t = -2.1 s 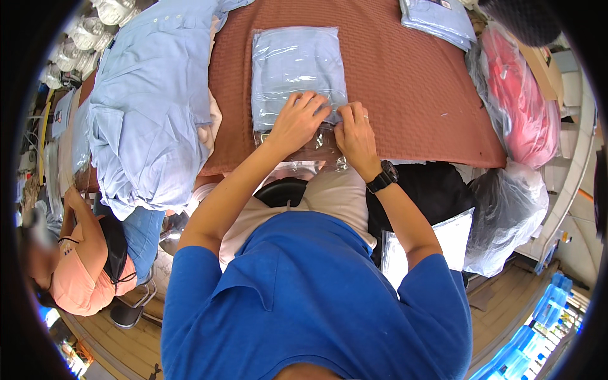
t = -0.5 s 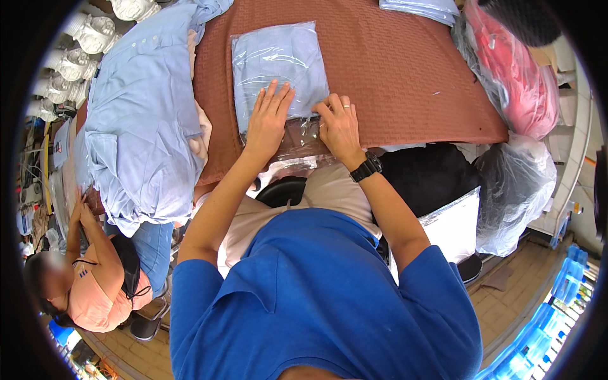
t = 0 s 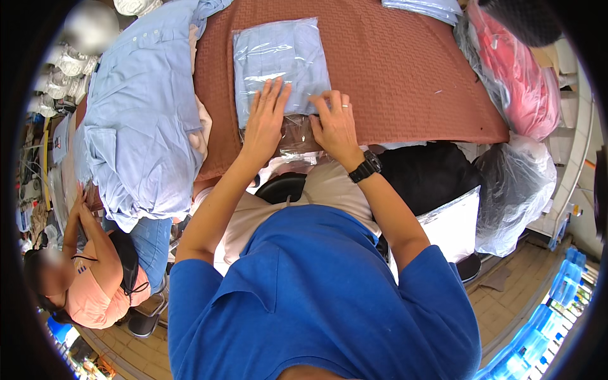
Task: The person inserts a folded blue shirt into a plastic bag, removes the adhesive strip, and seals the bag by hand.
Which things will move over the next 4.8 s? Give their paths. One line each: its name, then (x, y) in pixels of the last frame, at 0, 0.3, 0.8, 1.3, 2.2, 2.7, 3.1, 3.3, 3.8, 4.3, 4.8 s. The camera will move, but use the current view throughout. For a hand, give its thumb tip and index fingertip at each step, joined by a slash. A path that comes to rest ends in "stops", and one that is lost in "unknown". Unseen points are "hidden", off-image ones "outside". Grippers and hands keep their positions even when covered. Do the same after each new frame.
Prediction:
left hand: (277, 114)/(292, 87) (272, 117)/(296, 91) (274, 88)/(273, 61) (270, 99)/(269, 70) (283, 119)/(309, 97) (270, 119)/(287, 95) (259, 119)/(274, 97) (266, 118)/(278, 99) (270, 121)/(274, 113) (245, 122)/(238, 130) (254, 126)/(245, 127)
right hand: (320, 113)/(314, 103) (322, 118)/(313, 108) (298, 92)/(300, 67) (322, 92)/(319, 69) (321, 112)/(317, 106) (316, 117)/(313, 111) (275, 152)/(275, 131) (273, 155)/(277, 129) (276, 154)/(277, 129) (347, 119)/(354, 104) (341, 107)/(348, 110)

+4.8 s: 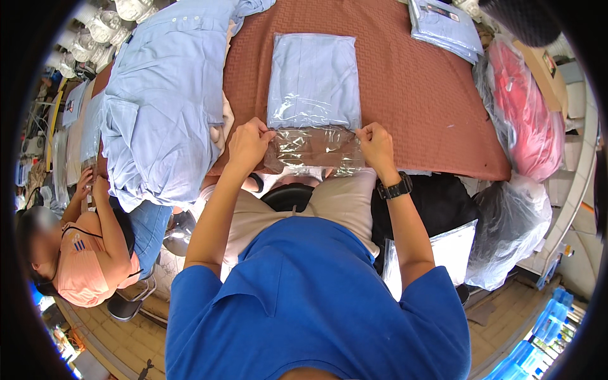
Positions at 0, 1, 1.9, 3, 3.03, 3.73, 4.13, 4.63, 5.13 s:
folded light blue shirt in clear plastic bag: (314, 84) (328, 52) (316, 91) stops
left hand: (273, 132)/(264, 131) outside (266, 87)/(259, 77) (309, 74)/(310, 59) (301, 73)/(302, 57) (298, 129)/(306, 107) (269, 164)/(280, 143) (273, 166)/(274, 160) (277, 162)/(279, 153)
right hand: (359, 127)/(364, 131) outside (370, 85)/(378, 75) (323, 77)/(325, 58) (325, 77)/(327, 57) (333, 113)/(334, 89) (380, 161)/(376, 139) (367, 175)/(365, 152) (363, 160)/(365, 150)

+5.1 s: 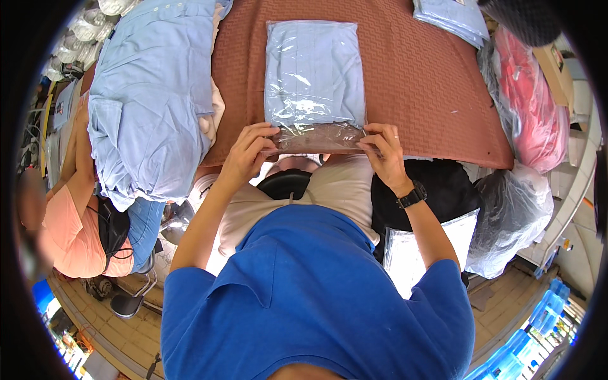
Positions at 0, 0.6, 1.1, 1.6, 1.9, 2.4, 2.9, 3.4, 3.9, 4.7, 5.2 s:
left hand: (272, 149)/(273, 140) (269, 126)/(270, 126) (270, 113)/(267, 114) (272, 99)/(270, 104) (273, 94)/(269, 103) (272, 94)/(264, 100) (314, 73)/(313, 47) unknown
right hand: (362, 146)/(365, 136) (365, 126)/(363, 123) (364, 111)/(364, 113) (363, 97)/(364, 107) (363, 92)/(364, 106) (363, 93)/(371, 100) (321, 67)/(322, 45) (321, 69)/(322, 48) stops

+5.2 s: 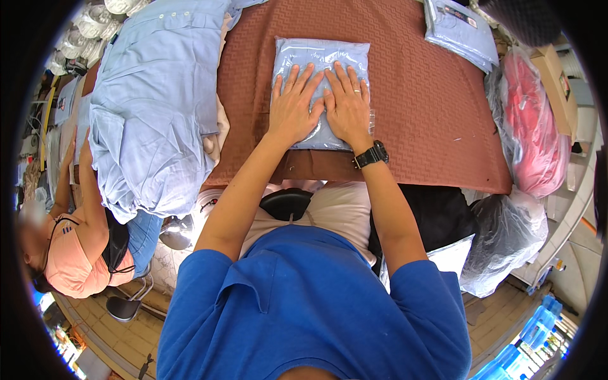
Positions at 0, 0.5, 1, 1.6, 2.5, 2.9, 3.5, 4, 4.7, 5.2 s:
left hand: (321, 99)/(321, 72) (321, 100)/(322, 73) (322, 99)/(321, 70) (321, 89)/(319, 63) (319, 67)/(322, 45) (320, 67)/(322, 46) (325, 87)/(324, 62) (320, 97)/(321, 71) (316, 92)/(317, 70) (314, 62)/(313, 42)

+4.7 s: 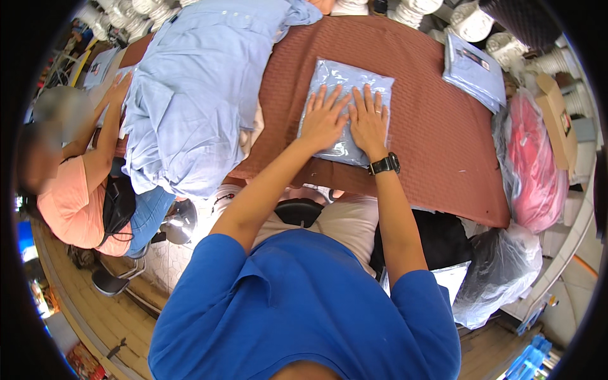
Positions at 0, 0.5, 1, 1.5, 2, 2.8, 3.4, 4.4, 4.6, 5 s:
folded light blue shirt in clear plastic bag: (346, 112) (344, 116) (346, 115) (346, 114) (346, 113) (364, 83) (354, 110) (351, 109) (351, 109) (356, 118)
left hand: (345, 113)/(348, 93) (347, 86)/(348, 68) (313, 69)/(317, 56) (337, 119)/(338, 100) (321, 79)/(313, 80) (337, 45)/(333, 38) (309, 92)/(320, 77) (335, 102)/(334, 82) (301, 103)/(297, 86) (328, 158)/(327, 141)
right hand: (355, 106)/(360, 88) (353, 88)/(359, 72) (398, 95)/(404, 81) (357, 125)/(367, 109) (375, 98)/(386, 103) (420, 74)/(422, 72) (396, 119)/(397, 104) (370, 113)/(381, 96) (401, 119)/(408, 113) (400, 147)/(406, 145)

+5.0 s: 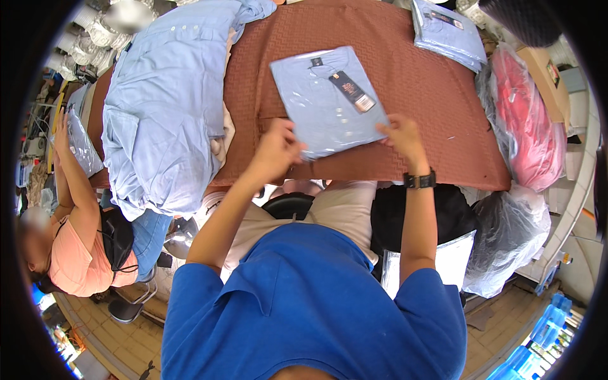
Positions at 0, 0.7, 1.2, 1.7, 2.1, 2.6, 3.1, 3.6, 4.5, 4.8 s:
folded light blue shirt in clear plastic bag: (328, 102) (357, 108) (361, 96) (352, 77) (352, 109) (364, 115) (412, 86) (483, 33) (457, 29) (457, 29)
left hand: (306, 149)/(303, 131) (312, 98)/(302, 94) (311, 90)/(311, 85) (287, 69)/(291, 64) (306, 101)/(309, 98) (329, 126)/(327, 110) (299, 144)/(293, 126) (296, 147)/(292, 135) (297, 148)/(296, 138) (244, 142)/(242, 135)
right hand: (380, 123)/(387, 120) (397, 120)/(409, 117) (406, 112)/(407, 105) (404, 95)/(404, 83) (401, 110)/(411, 109) (374, 138)/(355, 135) (419, 102)/(414, 88) (471, 40)/(470, 40) (408, 61)/(409, 60) (343, 119)/(343, 112)

